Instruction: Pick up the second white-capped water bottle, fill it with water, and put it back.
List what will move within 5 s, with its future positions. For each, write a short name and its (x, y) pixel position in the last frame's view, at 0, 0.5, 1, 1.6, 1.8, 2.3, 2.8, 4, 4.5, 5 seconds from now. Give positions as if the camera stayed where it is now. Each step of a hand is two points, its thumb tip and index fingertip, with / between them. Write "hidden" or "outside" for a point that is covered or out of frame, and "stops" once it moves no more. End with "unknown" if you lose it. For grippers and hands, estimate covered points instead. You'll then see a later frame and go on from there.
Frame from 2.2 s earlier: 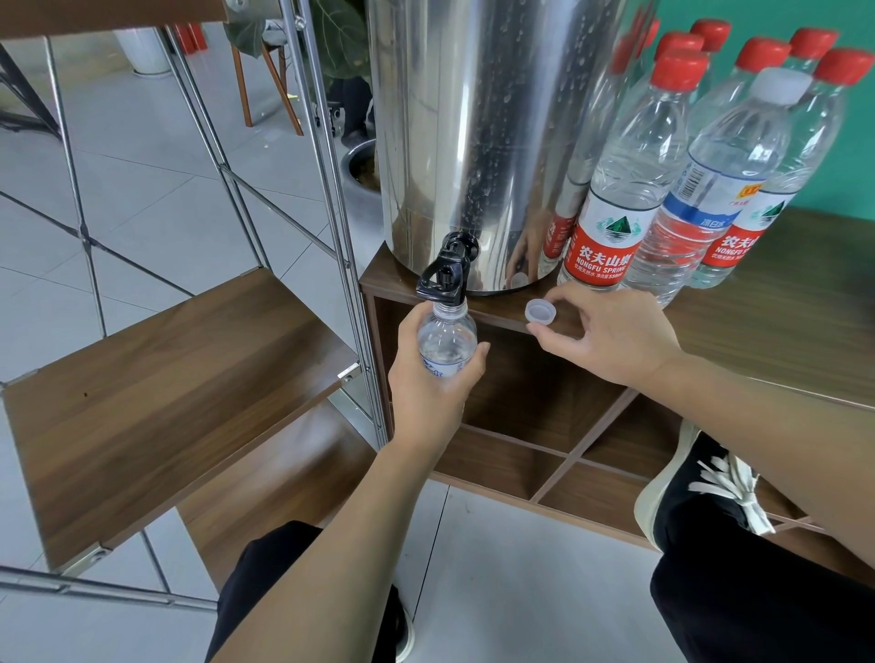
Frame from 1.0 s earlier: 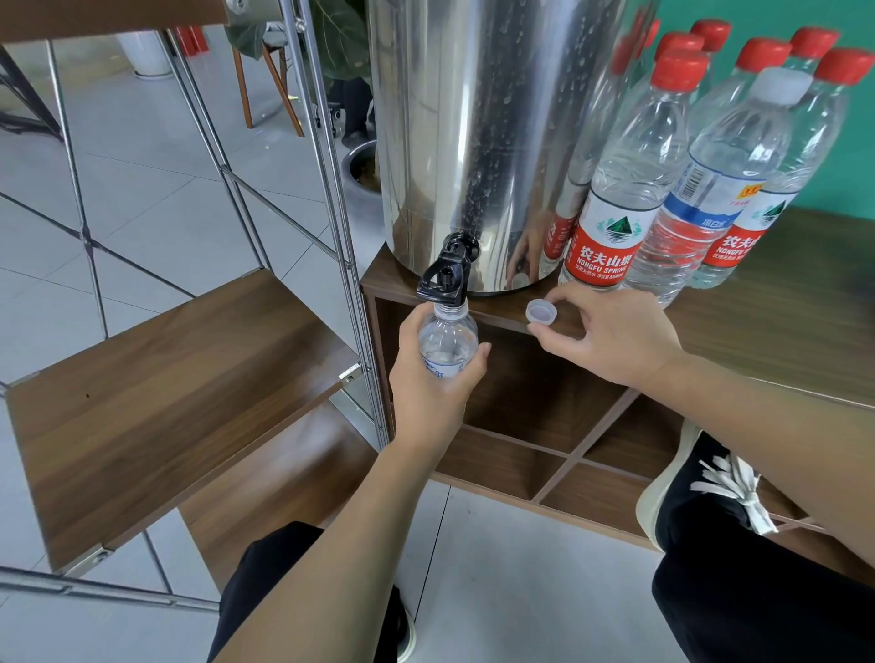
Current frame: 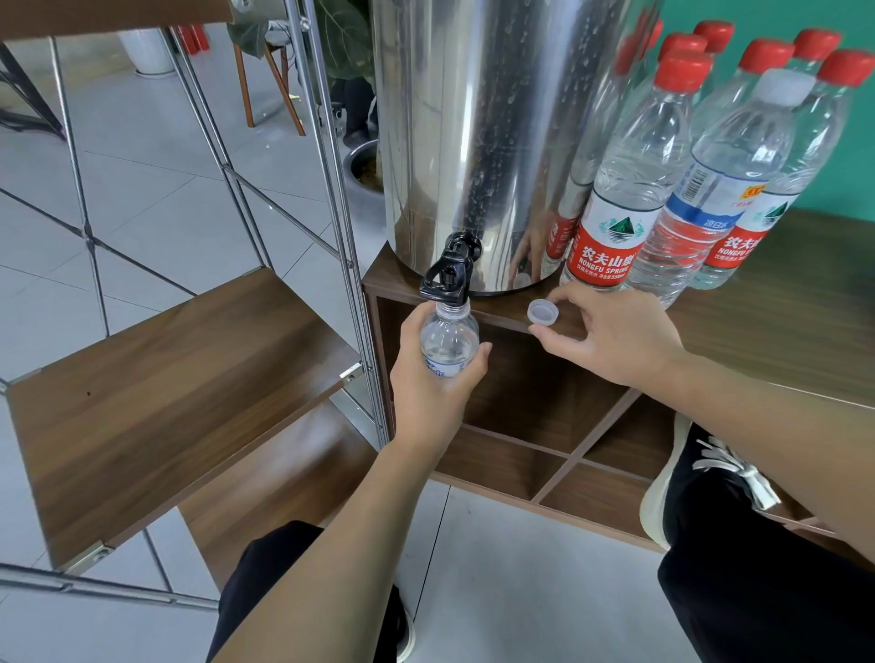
right hand: (538, 323)/(552, 299) (536, 323)/(549, 299) (537, 323)/(550, 298) (537, 321)/(551, 297) (535, 323)/(550, 298) (536, 328)/(553, 289) (524, 290)/(540, 264) (451, 303)/(448, 268) stops

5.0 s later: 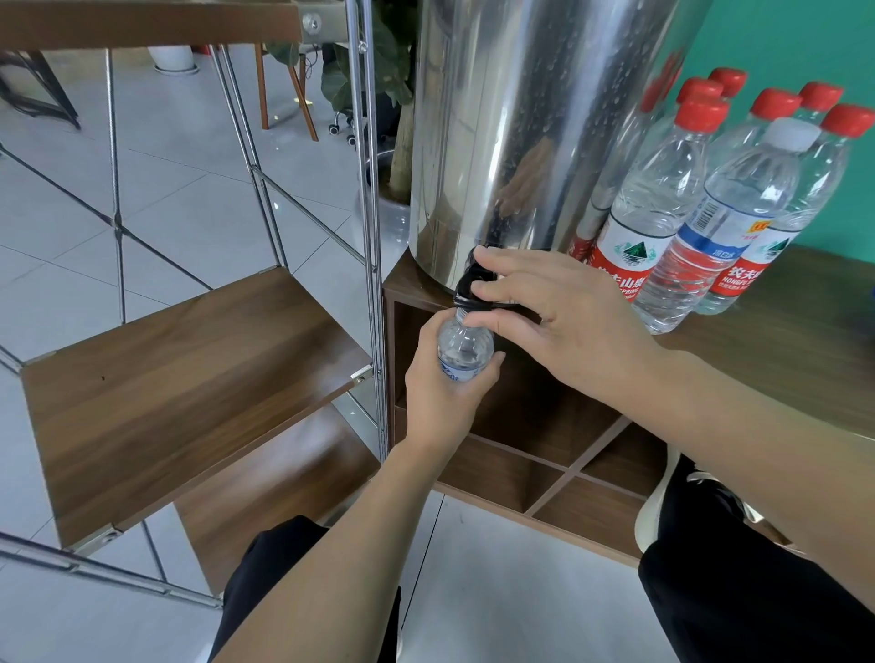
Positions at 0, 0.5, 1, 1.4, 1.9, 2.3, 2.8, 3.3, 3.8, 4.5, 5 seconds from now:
clear water bottle with blue-white label: (465, 351) (463, 351) (464, 351) (465, 348) (465, 348) (465, 348) (463, 349) (462, 354) (462, 365) (488, 408) (507, 426)
white bottle cap: (551, 328) (551, 328) (551, 328) (551, 328) (551, 328) (551, 328) (551, 328) (551, 328) (547, 326) (510, 358) (535, 375)
black dispenser tap lever: (470, 288) (469, 289) (469, 288) (469, 284) (471, 278) (473, 265) (474, 244) (481, 238) stops
left hand: (499, 353)/(459, 313) (503, 353)/(456, 311) (500, 352)/(457, 311) (499, 353)/(457, 311) (501, 353)/(457, 310) (503, 352)/(457, 307) (499, 353)/(453, 308) (500, 358)/(457, 312) (499, 370)/(457, 321) (533, 414)/(491, 348) (547, 434)/(513, 371)
right hand: (481, 313)/(477, 277) (479, 312)/(475, 275) (482, 308)/(476, 275) (487, 304)/(479, 272) (482, 291)/(480, 258) (480, 271)/(491, 261) (481, 230)/(498, 240) (535, 297)/(548, 291) (530, 337)/(537, 312) (516, 380)/(503, 344) (505, 393)/(546, 373)

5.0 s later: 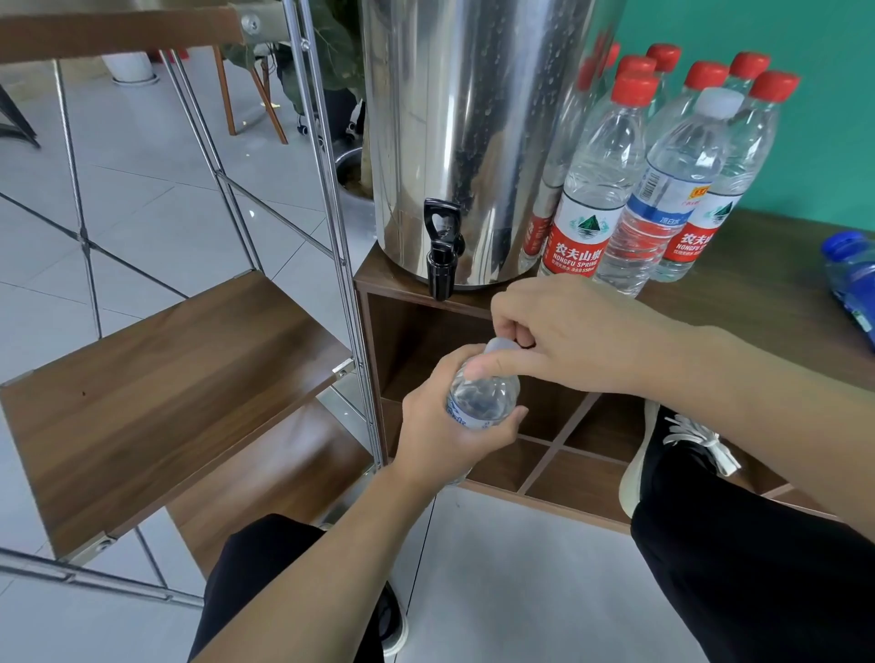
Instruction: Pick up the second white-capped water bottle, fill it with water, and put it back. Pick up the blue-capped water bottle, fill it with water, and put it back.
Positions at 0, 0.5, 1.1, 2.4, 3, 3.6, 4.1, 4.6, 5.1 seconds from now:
clear water bottle with blue-white label: (481, 401) (486, 399) (504, 380) (742, 242) (732, 240) (694, 217) (674, 222) stops
white bottle cap: (502, 349) (508, 353) (523, 334) (789, 144) (785, 145) (737, 123) (702, 130) stops
blue bottle with blue cap: (856, 280) (856, 280) (856, 280) (856, 280) (856, 280) (856, 280) (856, 280) outside outside
left hand: (519, 405)/(484, 348) (524, 405)/(489, 342) (547, 385)/(504, 330) (831, 257)/(751, 189) (625, 331)/(596, 331) (608, 331)/(584, 332) (684, 360)/(664, 337) (721, 356)/(699, 332) (777, 316)/(745, 286)
right hand: (472, 366)/(511, 346) (497, 364)/(510, 350) (585, 334)/(582, 323) (751, 383)/(741, 349) (691, 319)/(717, 291) (667, 291)/(677, 280) (761, 319)/(768, 305) (860, 342)/(871, 307) (848, 337)/(829, 311)

